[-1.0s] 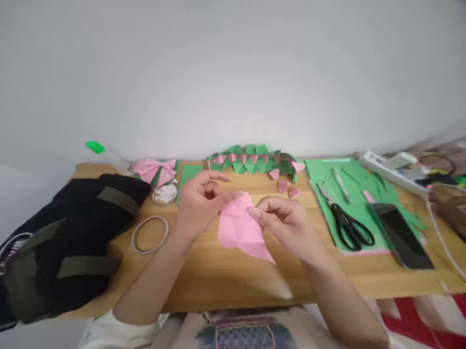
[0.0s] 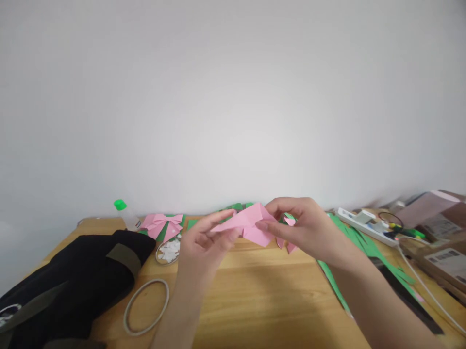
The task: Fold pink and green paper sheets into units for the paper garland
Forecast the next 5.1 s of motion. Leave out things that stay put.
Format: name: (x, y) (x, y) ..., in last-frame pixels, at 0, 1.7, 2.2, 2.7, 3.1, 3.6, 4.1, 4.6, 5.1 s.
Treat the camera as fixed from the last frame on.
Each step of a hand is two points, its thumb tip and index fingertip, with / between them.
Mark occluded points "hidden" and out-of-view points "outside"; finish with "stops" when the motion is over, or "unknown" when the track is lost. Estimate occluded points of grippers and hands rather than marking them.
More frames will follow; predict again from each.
pink paper sheet being folded: (248, 224) (251, 266) (250, 266) (246, 254) (241, 234) (241, 242) (250, 234) (245, 232) (254, 239)
right hand: (259, 223)/(264, 234) (268, 261)/(239, 237) (259, 264)/(238, 246) (254, 242)/(241, 242) (255, 236)/(249, 239) (252, 246)/(241, 239) (256, 231)/(249, 247) (243, 240)/(244, 257) (261, 230)/(259, 231)

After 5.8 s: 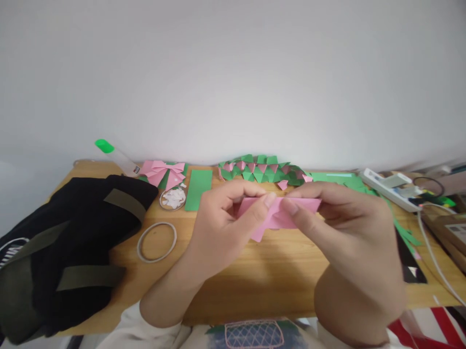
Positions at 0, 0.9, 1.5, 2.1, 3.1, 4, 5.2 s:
pink paper sheet being folded: (277, 213) (279, 208) (278, 214) (271, 188) (274, 199) (251, 230) (258, 235)
white tape roll: (157, 241) (157, 241) (157, 241) (157, 241) (157, 241) (158, 239) (252, 264)
left hand: (272, 197)/(274, 209) (265, 191)/(258, 207) (273, 198)/(272, 196) (261, 190)/(252, 173) (273, 200)/(277, 196) (173, 251)/(170, 259) (253, 266)/(254, 248)
right hand: (285, 204)/(284, 212) (287, 223)/(285, 189) (284, 201)/(287, 214) (294, 203)/(298, 199) (281, 206)/(280, 204) (254, 230)/(257, 228) (346, 236)/(350, 235)

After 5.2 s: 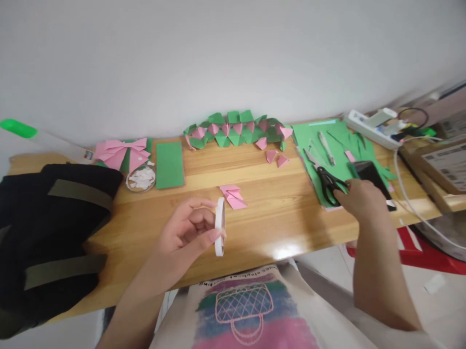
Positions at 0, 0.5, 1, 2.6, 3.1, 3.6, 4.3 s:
white tape roll: (220, 227) (216, 213) (203, 204) (144, 219) (143, 225) stops
black-handled scissors: (326, 178) (350, 179) (302, 222) (330, 166) (327, 172) stops
small piece of white tape: hidden hidden hidden hidden (216, 194) (234, 196) (234, 199)
left hand: (219, 229)/(218, 211) (215, 206)/(208, 188) (211, 198)/(211, 176) (156, 221)/(159, 199) (210, 200)/(210, 194) (224, 203)/(228, 196) (216, 210)/(235, 197)
right hand: (327, 184)/(331, 183) (354, 182)/(347, 199) (326, 276)/(284, 227) (329, 174)/(344, 186) (274, 192)/(273, 196) (238, 200)/(240, 201) (238, 204)/(240, 207)

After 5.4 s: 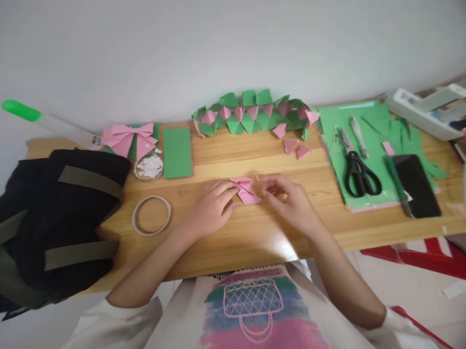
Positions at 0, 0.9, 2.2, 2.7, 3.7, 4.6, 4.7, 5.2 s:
pink paper sheet being folded: (246, 191) (244, 188) (244, 192) (243, 193) (256, 206) (246, 213) (247, 212) (245, 209)
small piece of white tape: (257, 177) (250, 170) (249, 165) (250, 173) (253, 181) (247, 190) (248, 191) (250, 188)
left hand: (232, 200)/(241, 191) (233, 203)/(242, 194) (238, 203)/(242, 199) (242, 213)/(246, 203) (246, 216)/(254, 211) (235, 209)/(242, 188) (232, 208)/(235, 183) (225, 213)/(235, 200)
right hand: (263, 192)/(258, 183) (252, 198)/(251, 174) (260, 191)/(252, 168) (267, 192)/(254, 175) (267, 200)/(256, 183) (262, 205)/(252, 192) stops

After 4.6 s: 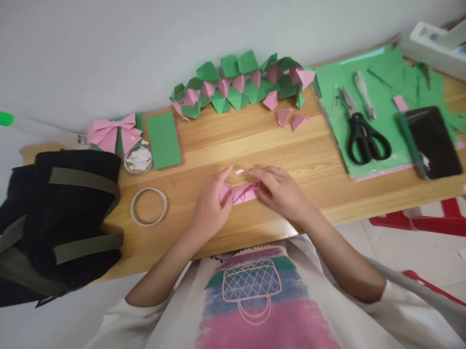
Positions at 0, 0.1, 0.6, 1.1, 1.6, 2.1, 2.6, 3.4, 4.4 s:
small piece of white tape: (239, 172) (240, 172) (242, 169) (243, 172) (244, 175) (245, 185) (243, 195) (248, 198) (248, 194)
left hand: (229, 192)/(233, 170) (226, 191)/(225, 166) (219, 197)/(227, 183) (234, 198)/(244, 191) (238, 202)/(245, 195) (241, 205)/(248, 200) (240, 205)/(244, 200) (229, 208)/(239, 197) (237, 202)/(241, 197)
right hand: (257, 185)/(244, 172) (258, 185)/(244, 171) (257, 187)/(244, 171) (258, 189)/(244, 171) (261, 192)/(247, 177) (254, 208)/(250, 189) (250, 192)/(251, 196) (255, 199)/(255, 202) (251, 193)/(252, 197)

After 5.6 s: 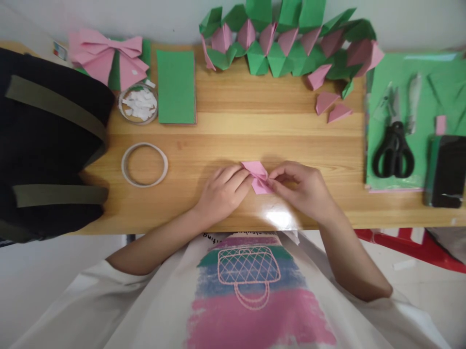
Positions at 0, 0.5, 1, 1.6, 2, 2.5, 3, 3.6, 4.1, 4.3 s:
pink paper sheet being folded: (257, 177) (259, 175) (271, 187) (272, 184) (271, 184) (266, 181) (260, 182) stops
small piece of white tape: hidden hidden hidden (276, 183) (276, 185) (270, 192) (273, 160) hidden hidden hidden
left hand: (248, 183)/(253, 178) (256, 193)/(264, 188) (275, 183)/(278, 186) (272, 182)/(276, 190) (267, 186)/(279, 189) (265, 193)/(279, 180) (246, 201)/(256, 192) (248, 198)/(260, 186) stops
right hand: (267, 180)/(268, 183) (268, 181)/(271, 176) (288, 193)/(288, 191) (286, 188)/(283, 188) (285, 190)/(282, 194) (280, 198)/(280, 202) (285, 184)/(280, 166) (273, 190)/(269, 171) (274, 187)/(270, 177) (268, 190)/(272, 178)

